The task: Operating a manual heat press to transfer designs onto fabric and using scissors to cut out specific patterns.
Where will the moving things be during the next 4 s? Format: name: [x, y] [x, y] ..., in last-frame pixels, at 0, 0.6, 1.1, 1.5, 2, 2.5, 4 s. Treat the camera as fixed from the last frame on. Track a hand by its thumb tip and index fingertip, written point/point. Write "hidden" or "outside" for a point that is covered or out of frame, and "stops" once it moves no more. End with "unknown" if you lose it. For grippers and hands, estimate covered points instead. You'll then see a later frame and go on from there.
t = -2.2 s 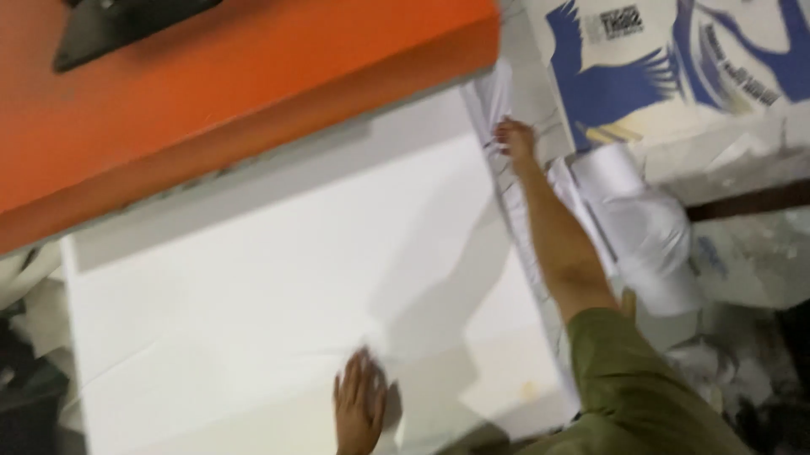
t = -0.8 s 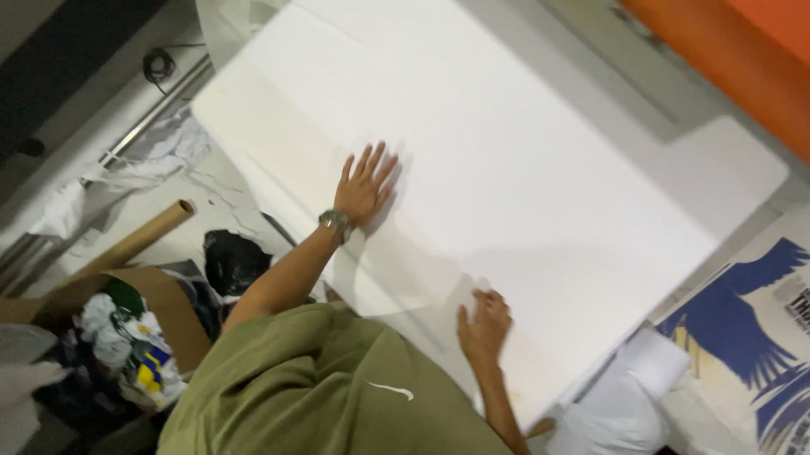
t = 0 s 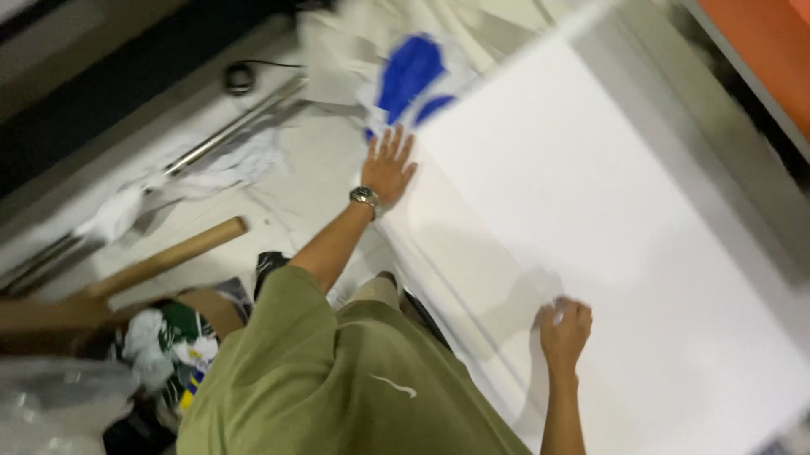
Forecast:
blue-printed transfer paper sheet: hidden outside outside outside [110, 90] [198, 196] [582, 305]
left hand: [409, 160]/[405, 133] outside outside outside [167, 219]/[224, 197] [298, 259]/[296, 229] [589, 229]/[629, 225]
right hand: [545, 307]/[555, 301] [340, 193]/[343, 189] outside [218, 179]/[252, 105] [243, 267]/[245, 198] [276, 320]/[296, 257] [679, 332]/[715, 326]

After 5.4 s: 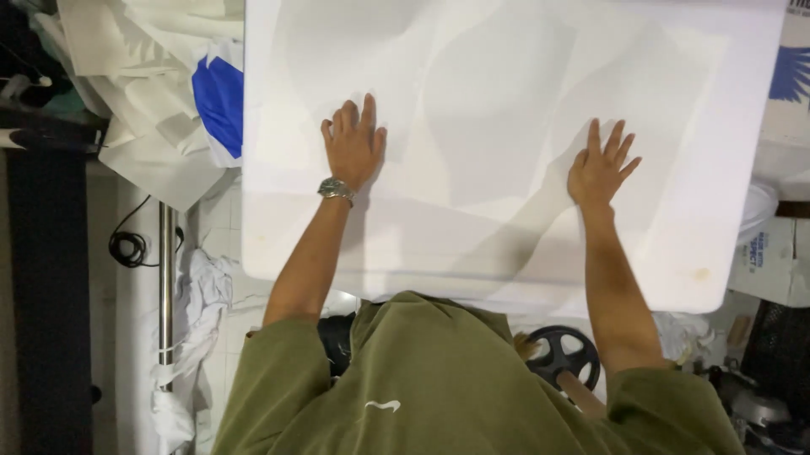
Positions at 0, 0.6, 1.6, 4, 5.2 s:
blue-printed transfer paper sheet: [494, 114] [474, 71] [468, 70] hidden hidden
white padded sliding press tray: [500, 145] [500, 145] [500, 145] [529, 74] [480, 45]
left hand: [380, 126]/[367, 95] [330, 91]/[302, 61] [305, 106]/[278, 82] unknown
right hand: [591, 153]/[597, 119] [571, 93]/[583, 63] [619, 142]/[632, 120] [568, 82]/[577, 104] [575, 13]/[572, 6]

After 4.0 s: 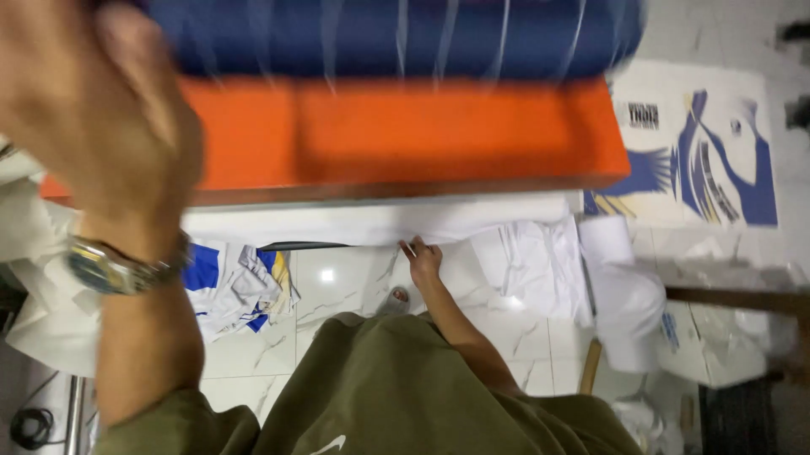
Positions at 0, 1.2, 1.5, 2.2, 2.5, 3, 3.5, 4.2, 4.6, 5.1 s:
orange heat press lid with handle: [367, 126] [336, 83] [340, 95] [332, 91] [326, 102] [311, 112] stops
white padded sliding press tray: [399, 221] [330, 224] stops
left hand: [100, 21]/[98, 36] [351, 225]/[319, 193] [349, 235]/[315, 224] [333, 216]/[312, 230] [329, 219]/[309, 235] [325, 224]/[306, 239] [323, 226]/[304, 238] [322, 225]/[303, 237] [314, 221]/[304, 235] [321, 230]/[307, 236]
right hand: [416, 236]/[426, 254] [372, 215]/[370, 209] [376, 252]/[370, 215] [368, 246]/[364, 210] [366, 251]/[362, 214] [362, 251]/[363, 219] stops

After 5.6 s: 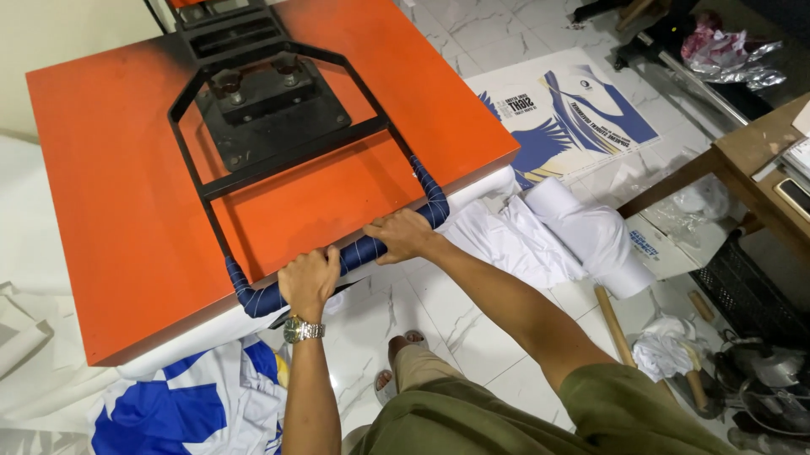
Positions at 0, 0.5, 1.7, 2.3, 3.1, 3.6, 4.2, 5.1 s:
orange heat press lid with handle: [289, 155] [287, 158] [293, 176] [306, 178] [293, 155] stops
left hand: [333, 251]/[325, 273] [330, 251]/[326, 264] [321, 256]/[326, 253] [347, 273]/[339, 254] [352, 278]/[329, 260] stops

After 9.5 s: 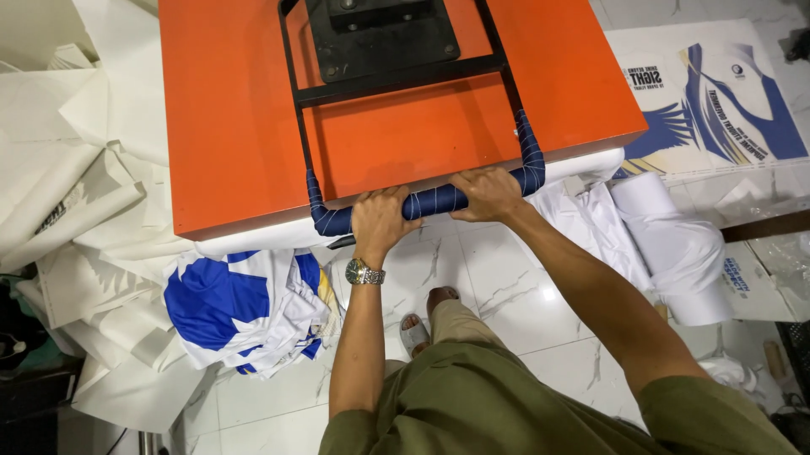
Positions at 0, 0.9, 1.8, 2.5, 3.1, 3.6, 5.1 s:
orange heat press lid with handle: [396, 80] [394, 78] [398, 79] [402, 97] [383, 103] [397, 70] [393, 82]
left hand: [424, 222]/[406, 201] [421, 224]/[406, 201] [424, 224]/[407, 201] [430, 224]/[413, 199] [432, 214]/[408, 191] [432, 221]/[410, 192] [437, 212]/[401, 210]
right hand: [452, 215]/[453, 184] [453, 216]/[450, 181] [453, 216]/[452, 184] [452, 218]/[449, 183] [454, 207]/[458, 181] [450, 222]/[450, 191] [462, 192]/[456, 194]

